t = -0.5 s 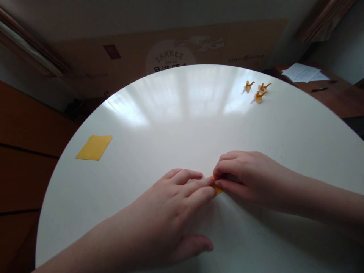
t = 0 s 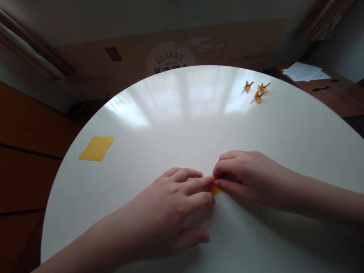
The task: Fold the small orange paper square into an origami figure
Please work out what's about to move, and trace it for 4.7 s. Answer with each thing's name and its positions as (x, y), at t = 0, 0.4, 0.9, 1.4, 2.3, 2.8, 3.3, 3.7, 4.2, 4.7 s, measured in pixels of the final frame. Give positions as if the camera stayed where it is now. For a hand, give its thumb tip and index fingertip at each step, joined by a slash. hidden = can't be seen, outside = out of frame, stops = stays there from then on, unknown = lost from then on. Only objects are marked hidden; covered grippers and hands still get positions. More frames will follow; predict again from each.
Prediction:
small folded orange paper: (216, 186) (216, 185) (215, 181) (218, 184) (213, 186) (213, 186) (207, 188) (212, 192) (216, 182) (211, 159)
left hand: (209, 238)/(216, 207) (210, 233)/(220, 196) (208, 232)/(221, 195) (208, 233)/(222, 195) (208, 209)/(216, 202) (194, 164)/(191, 165) (191, 152)/(187, 159) (197, 165)/(195, 167) (219, 187)/(213, 186) (209, 162)/(206, 165)
right hand: (218, 180)/(218, 186) (219, 181)/(219, 185) (221, 183)/(218, 176) (224, 176)/(220, 174) (217, 163)/(214, 165) (214, 183)/(205, 170) (213, 192)/(202, 184) (220, 193)/(212, 191) (219, 192)/(221, 179) (227, 180)/(221, 168)

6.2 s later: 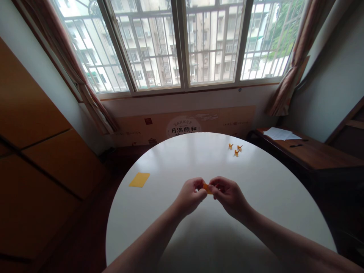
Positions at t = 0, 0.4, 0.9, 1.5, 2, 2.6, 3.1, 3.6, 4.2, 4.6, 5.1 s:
small folded orange paper: (208, 188) (212, 182) (211, 184) (210, 185) (213, 191) (213, 189) (209, 185) (207, 185) (210, 184) (213, 187) (212, 191)
left hand: (205, 193)/(205, 194) (202, 193)/(202, 193) (211, 186)/(210, 189) (211, 186)/(209, 189) (212, 190)/(213, 193) (211, 189)/(211, 193) (209, 185)/(206, 189) (207, 184)/(205, 181) (207, 183)/(207, 179) (209, 189)/(212, 190) (211, 187)/(212, 191)
right hand: (208, 187)/(209, 191) (214, 179)/(213, 183) (212, 181)/(211, 184) (212, 184)/(212, 187) (214, 191)/(215, 192) (216, 192)/(217, 193) (212, 186)/(211, 188) (209, 188)/(208, 191) (211, 186)/(207, 189) (212, 187)/(210, 194) (212, 188)/(211, 198)

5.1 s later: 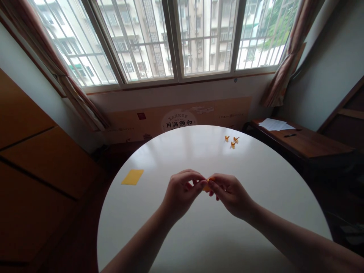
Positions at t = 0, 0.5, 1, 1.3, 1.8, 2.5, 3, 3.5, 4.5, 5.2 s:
small folded orange paper: (208, 186) (206, 184) (207, 186) (205, 183) (205, 185) (204, 187) (206, 191) stops
left hand: (207, 182)/(207, 185) (205, 179)/(204, 184) (205, 180)/(205, 184) (203, 180)/(204, 184) (202, 179)/(203, 184) (199, 183)/(202, 187) (204, 189)/(205, 191) (201, 191)/(203, 193) (201, 193)/(202, 194) (203, 191)/(202, 193)
right hand: (207, 183)/(206, 192) (207, 181)/(204, 191) (207, 177)/(205, 184) (206, 178)/(204, 183) (206, 178)/(205, 182) (203, 181)/(204, 185) (206, 189)/(208, 192) (210, 192)/(210, 193) (214, 193)/(213, 194) (213, 194)/(212, 195)

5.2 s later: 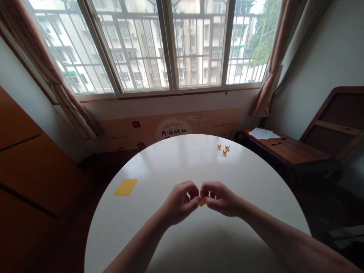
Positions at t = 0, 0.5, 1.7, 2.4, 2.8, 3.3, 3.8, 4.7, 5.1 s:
small folded orange paper: (202, 202) (202, 201) (203, 200) (197, 197) (202, 194) (200, 185) (198, 189) (197, 190) (197, 192)
left hand: (197, 199)/(197, 201) (198, 200)/(198, 203) (200, 200)/(200, 201) (193, 196)/(192, 196) (201, 193)/(198, 195) (197, 188)/(197, 185) (196, 184)/(197, 191) (190, 191)/(198, 187) (194, 190)/(194, 194)
right hand: (207, 202)/(206, 203) (206, 201)/(205, 203) (204, 200)/(204, 201) (206, 195)/(207, 197) (198, 199)/(203, 203) (199, 186)/(200, 194) (198, 191)/(199, 200) (198, 191)/(197, 198) (198, 193)/(199, 201)

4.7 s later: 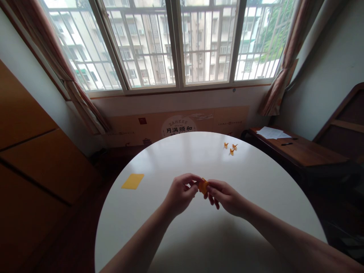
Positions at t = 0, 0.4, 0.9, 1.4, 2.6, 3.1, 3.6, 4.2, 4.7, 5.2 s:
left hand: (196, 188)/(204, 184) (200, 186)/(200, 190) (201, 186)/(204, 188) (202, 186)/(208, 187) (201, 188)/(204, 187) (199, 188)/(201, 189) (200, 186)/(204, 181) (203, 186)/(204, 184) (197, 187)/(200, 185) (204, 186)/(202, 179)
right hand: (205, 188)/(203, 195) (204, 190)/(205, 198) (205, 186)/(205, 194) (204, 184)/(203, 194) (203, 186)/(199, 194) (204, 187)/(203, 198) (207, 187)/(203, 196) (207, 187)/(204, 196) (205, 192)/(206, 183) (209, 183)/(210, 184)

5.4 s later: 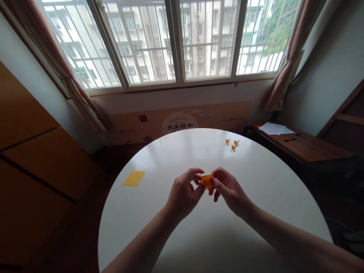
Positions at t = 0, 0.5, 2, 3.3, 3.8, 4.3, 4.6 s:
left hand: (203, 184)/(204, 175) (204, 190)/(212, 178) (207, 179)/(210, 180) (205, 178)/(202, 179) (203, 180)/(203, 179) (203, 183)/(206, 179) (204, 183)/(207, 178)
right hand: (210, 179)/(212, 182) (208, 181)/(214, 181) (208, 181)/(214, 183) (209, 179)/(208, 181) (204, 185)/(205, 170) (206, 181)/(209, 172) (207, 184)/(210, 176)

